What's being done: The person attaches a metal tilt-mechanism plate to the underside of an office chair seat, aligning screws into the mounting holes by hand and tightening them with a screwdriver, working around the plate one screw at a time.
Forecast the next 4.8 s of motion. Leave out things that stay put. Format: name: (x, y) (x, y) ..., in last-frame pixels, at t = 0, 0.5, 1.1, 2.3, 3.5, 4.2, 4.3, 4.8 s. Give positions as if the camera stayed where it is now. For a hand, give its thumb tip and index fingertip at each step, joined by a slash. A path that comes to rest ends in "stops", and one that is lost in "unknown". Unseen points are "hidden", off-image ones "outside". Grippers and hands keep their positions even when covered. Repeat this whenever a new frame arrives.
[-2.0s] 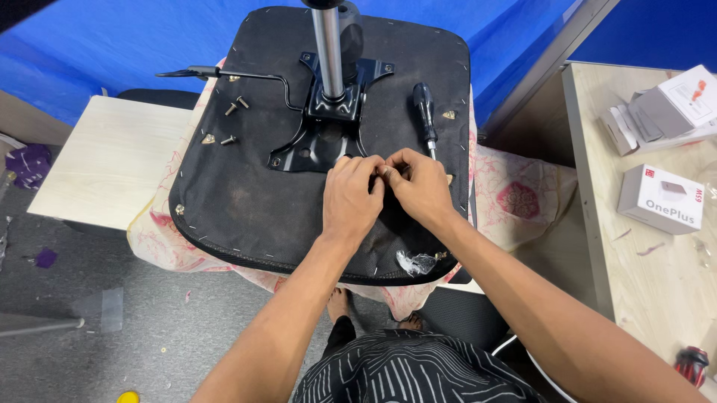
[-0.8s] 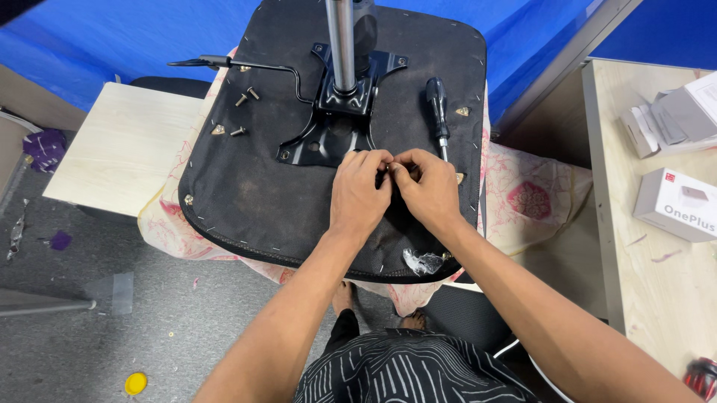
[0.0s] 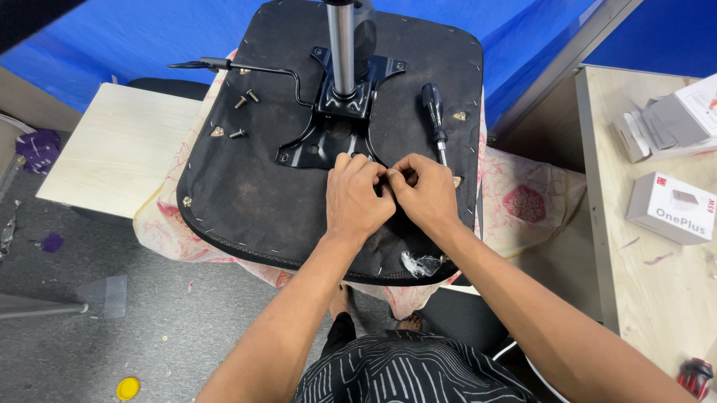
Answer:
small metal screw: (385, 172) (385, 172) (384, 174) (380, 168) (374, 170) (370, 170) (370, 170) (383, 167)
left hand: (384, 183)/(384, 178) (385, 179)/(384, 179) (386, 179)/(381, 175) (382, 177)/(379, 171) (367, 178)/(366, 164) (363, 176)/(361, 164) (364, 176)/(363, 166) (370, 183)/(371, 170)
right hand: (392, 172)/(396, 173) (392, 173)/(397, 176) (390, 173)/(388, 166) (388, 165)/(392, 168) (382, 171)/(379, 162) (374, 170)/(388, 168) (373, 170)/(388, 167) (391, 166)/(389, 157)

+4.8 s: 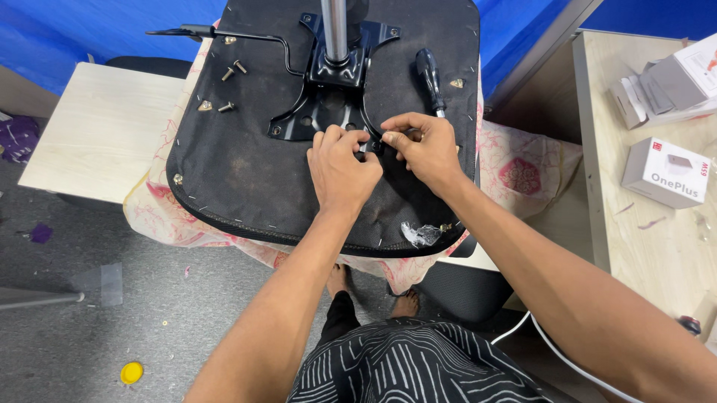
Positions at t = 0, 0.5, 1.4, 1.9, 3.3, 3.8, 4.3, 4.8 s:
black-handled screwdriver: (432, 90) (432, 90) (432, 90) (432, 90) (428, 87) (426, 64) (430, 13) (412, 31)
left hand: (365, 156)/(366, 142) (361, 154)/(361, 141) (359, 152)/(359, 139) (392, 144)/(372, 148) (378, 141)/(378, 141) (393, 139)/(381, 144) (373, 147)/(381, 126) (385, 136)/(376, 133)
right hand: (387, 137)/(384, 128) (381, 139)/(383, 129) (365, 139)/(385, 137) (394, 94)/(420, 108) (412, 97)/(443, 65) (421, 75)/(450, 29) (415, 49)/outside (396, 78)/outside

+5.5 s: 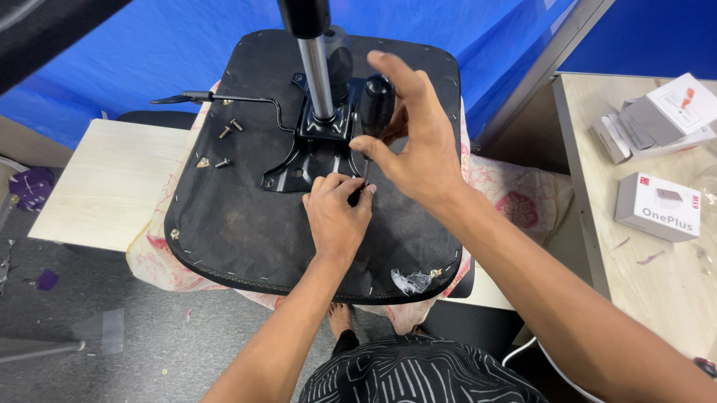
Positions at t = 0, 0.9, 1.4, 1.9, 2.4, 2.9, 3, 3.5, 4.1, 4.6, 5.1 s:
black-handled screwdriver: (374, 121) (376, 118) (357, 120) (355, 119) (363, 119) (363, 120) (371, 116) (365, 118) (366, 116) (367, 119) (366, 112)
right hand: (354, 147)/(379, 60) (363, 141)/(375, 56) (345, 149)/(353, 63) (361, 147)/(351, 63) (356, 148)/(361, 54) (356, 149)/(362, 67) (352, 139)/(371, 54) (366, 141)/(361, 58) (366, 142)/(370, 56) (342, 151)/(369, 62) (368, 142)/(372, 53)

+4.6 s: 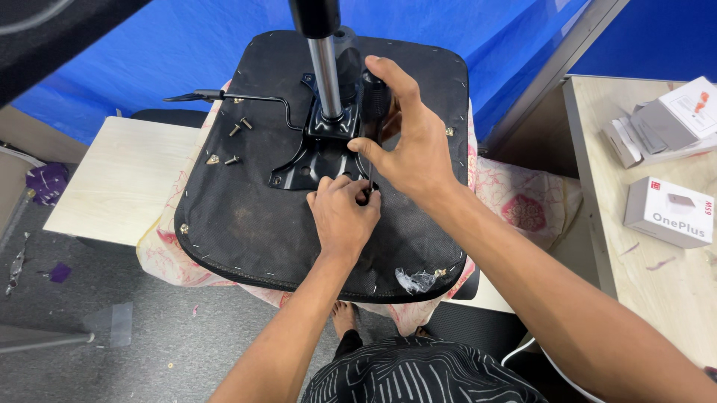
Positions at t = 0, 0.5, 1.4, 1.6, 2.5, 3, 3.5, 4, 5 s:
right hand: (350, 149)/(378, 61) (376, 140)/(381, 52) (363, 144)/(379, 67) (355, 149)/(390, 66) (355, 142)/(399, 60) (377, 143)/(380, 64) (354, 152)/(383, 62) (377, 141)/(377, 60) (356, 155)/(377, 67)

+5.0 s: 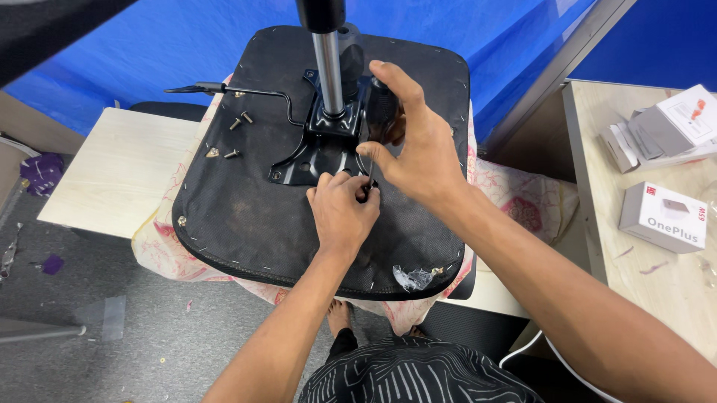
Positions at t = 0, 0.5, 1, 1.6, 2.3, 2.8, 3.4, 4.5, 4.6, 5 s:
right hand: (358, 151)/(382, 62) (369, 148)/(399, 56) (366, 147)/(382, 63) (377, 143)/(375, 60) (363, 151)/(390, 67) (359, 149)/(373, 69) (368, 147)/(376, 74) (372, 144)/(376, 68) (363, 146)/(375, 68) (369, 143)/(393, 62)

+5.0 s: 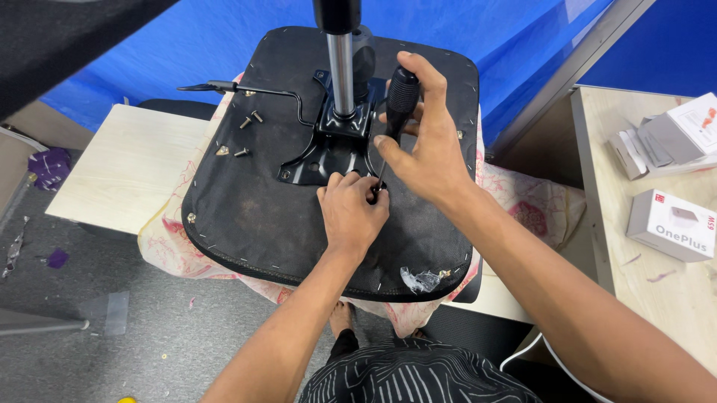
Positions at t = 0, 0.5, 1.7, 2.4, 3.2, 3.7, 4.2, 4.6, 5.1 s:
black-handled screwdriver: (397, 114) (383, 119) (395, 113) (400, 115) (387, 116) (383, 121) (389, 121) (391, 118) (385, 121)
right hand: (381, 143)/(410, 62) (367, 147)/(385, 68) (389, 139)/(412, 56) (374, 144)/(411, 60) (372, 144)/(388, 61) (387, 145)/(384, 68) (363, 152)/(398, 69) (381, 145)/(399, 64) (378, 145)/(389, 62)

